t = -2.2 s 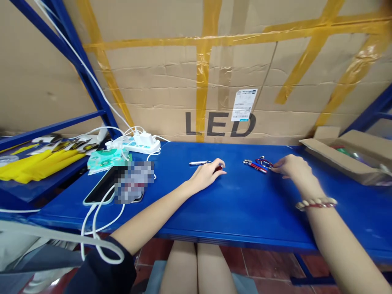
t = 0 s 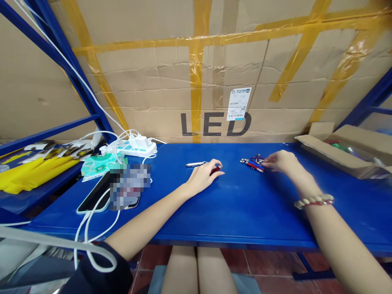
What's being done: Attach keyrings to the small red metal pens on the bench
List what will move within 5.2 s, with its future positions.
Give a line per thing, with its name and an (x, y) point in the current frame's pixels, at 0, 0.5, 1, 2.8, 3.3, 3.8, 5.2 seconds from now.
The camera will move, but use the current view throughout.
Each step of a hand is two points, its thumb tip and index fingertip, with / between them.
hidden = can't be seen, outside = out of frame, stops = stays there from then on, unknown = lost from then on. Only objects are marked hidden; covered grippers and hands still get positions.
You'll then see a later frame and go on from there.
small silver metal piece: (262, 163) (219, 165) hidden hidden hidden hidden hidden
small silver metal piece: hidden hidden hidden (260, 166) (222, 160) (220, 166) (218, 165)
right hand: (261, 164)/(261, 163) (220, 165)/(218, 166) (239, 150)/(238, 152) (260, 167)/(262, 166) (225, 161)/(223, 161) (223, 165)/(221, 170) (244, 153)/(245, 154)

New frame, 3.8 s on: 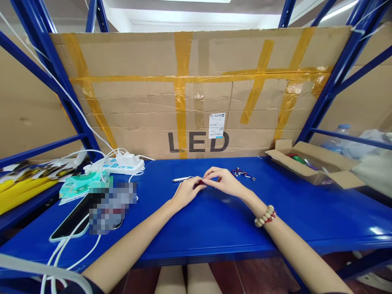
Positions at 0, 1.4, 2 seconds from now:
left hand: (204, 185)/(205, 184) (205, 182)/(205, 184) (202, 177)/(205, 180)
right hand: (204, 179)/(204, 183) (223, 167)/(224, 168) (245, 164)/(244, 164)

